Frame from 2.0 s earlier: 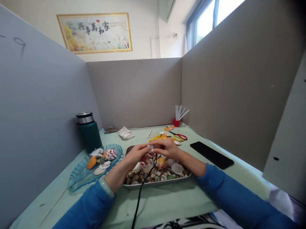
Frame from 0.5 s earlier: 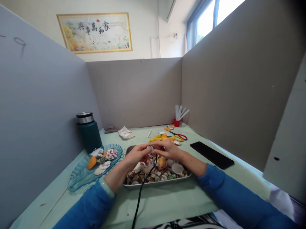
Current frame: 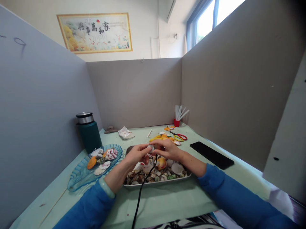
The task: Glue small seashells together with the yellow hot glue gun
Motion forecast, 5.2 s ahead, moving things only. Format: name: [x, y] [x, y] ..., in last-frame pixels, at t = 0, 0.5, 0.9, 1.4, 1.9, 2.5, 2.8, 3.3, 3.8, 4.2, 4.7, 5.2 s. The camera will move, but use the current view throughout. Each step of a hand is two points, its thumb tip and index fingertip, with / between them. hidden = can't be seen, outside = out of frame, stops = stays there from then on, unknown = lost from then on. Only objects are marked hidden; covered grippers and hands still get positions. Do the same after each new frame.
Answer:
right hand: [154, 153]/[150, 145] [153, 153]/[154, 146] [153, 154]/[155, 147] [153, 151]/[152, 142] [154, 151]/[152, 148] [153, 153]/[153, 150] [153, 153]/[153, 151] [154, 152]/[153, 149] [153, 153]/[153, 151] [154, 152]/[152, 148] stops

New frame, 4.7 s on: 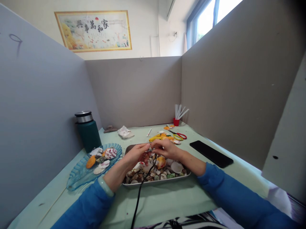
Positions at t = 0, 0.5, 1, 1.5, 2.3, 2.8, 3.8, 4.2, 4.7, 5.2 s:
left hand: [151, 145]/[154, 150] [150, 145]/[153, 149] [150, 145]/[153, 149] [150, 144]/[155, 146] [152, 150]/[151, 147] stops

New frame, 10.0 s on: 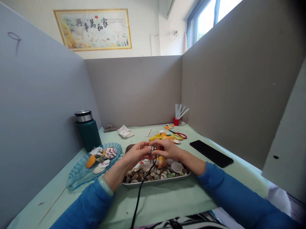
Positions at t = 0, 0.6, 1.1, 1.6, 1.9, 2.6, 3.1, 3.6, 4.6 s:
glued white seashell piece: [153, 149] [150, 147] [151, 149] [150, 145] [145, 144] [97, 153] stops
left hand: [153, 148]/[155, 146] [154, 148]/[156, 146] [153, 149]/[156, 147] [152, 146]/[155, 145] [147, 143]/[147, 145] [95, 165]/[96, 159] [136, 152]/[139, 150] [143, 156]/[146, 153] [145, 151]/[149, 146]
right hand: [153, 154]/[150, 146] [153, 152]/[149, 144] [153, 152]/[149, 145] [153, 148]/[151, 142] [154, 146]/[152, 138] [154, 146]/[152, 142] [154, 144]/[158, 150] [155, 142]/[157, 148] [154, 135]/[160, 137]

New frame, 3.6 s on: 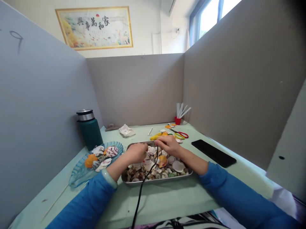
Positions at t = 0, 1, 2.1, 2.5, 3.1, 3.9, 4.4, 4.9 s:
yellow hot glue gun: [159, 135] [158, 137] [169, 123] [167, 126] [167, 126] [163, 134] stops
left hand: [144, 155]/[148, 152] [146, 150]/[150, 145] [148, 150]/[149, 145] [142, 150]/[144, 149] [145, 156]/[147, 158] [153, 151]/[152, 149] [147, 154]/[151, 155] [149, 152]/[151, 153]
right hand: [156, 141]/[158, 147] [156, 134]/[162, 136] [168, 131]/[171, 133] [166, 134]/[166, 135] [166, 135]/[162, 132] [158, 144]/[156, 138] [159, 141]/[158, 137] [159, 141]/[158, 138]

